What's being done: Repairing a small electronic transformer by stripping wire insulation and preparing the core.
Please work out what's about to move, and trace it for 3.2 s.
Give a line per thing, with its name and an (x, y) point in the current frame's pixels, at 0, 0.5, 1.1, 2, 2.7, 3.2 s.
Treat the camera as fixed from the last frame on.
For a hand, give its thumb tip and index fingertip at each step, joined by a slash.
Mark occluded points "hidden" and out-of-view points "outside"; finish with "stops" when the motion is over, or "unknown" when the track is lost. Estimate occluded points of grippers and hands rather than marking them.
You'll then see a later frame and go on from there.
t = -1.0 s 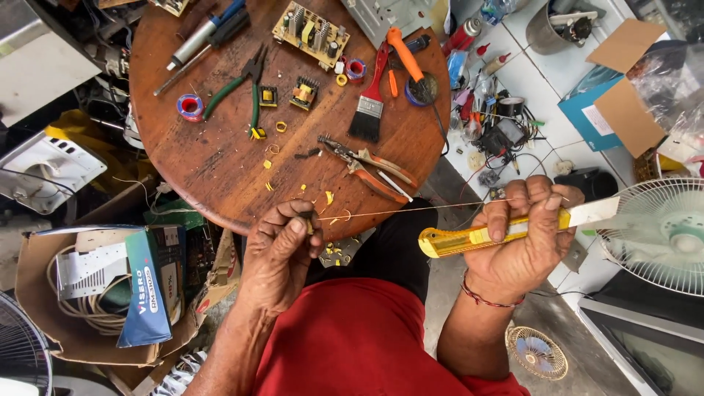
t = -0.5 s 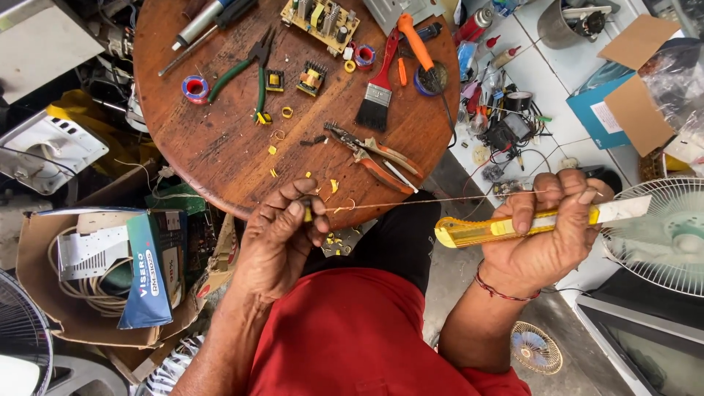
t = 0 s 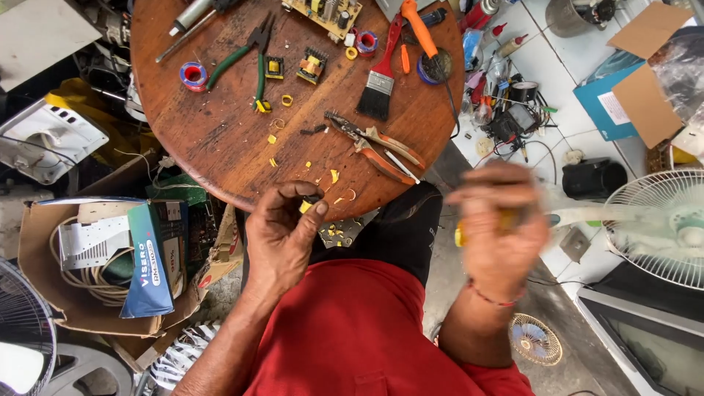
yellow utility knife: (495, 223) (374, 224) (387, 228) (424, 226) (444, 225) (462, 221)
small yellow and black transformer: (307, 206) (311, 216) (317, 213) (326, 212) (320, 205) (321, 207)
thin copper wire: (396, 215) (334, 212) (341, 211) (371, 205) (390, 201) (413, 195)
left hand: (323, 205)/(314, 192) (328, 218)/(313, 208) (318, 217)/(321, 204) (320, 217)/(328, 195) (319, 206)/(323, 191) (307, 203)/(324, 187)
right hand: (472, 189)/(472, 195) (340, 220)/(338, 213) (353, 210)/(351, 210) (390, 204)/(390, 204) (415, 199)/(413, 198) (437, 192)/(445, 191)

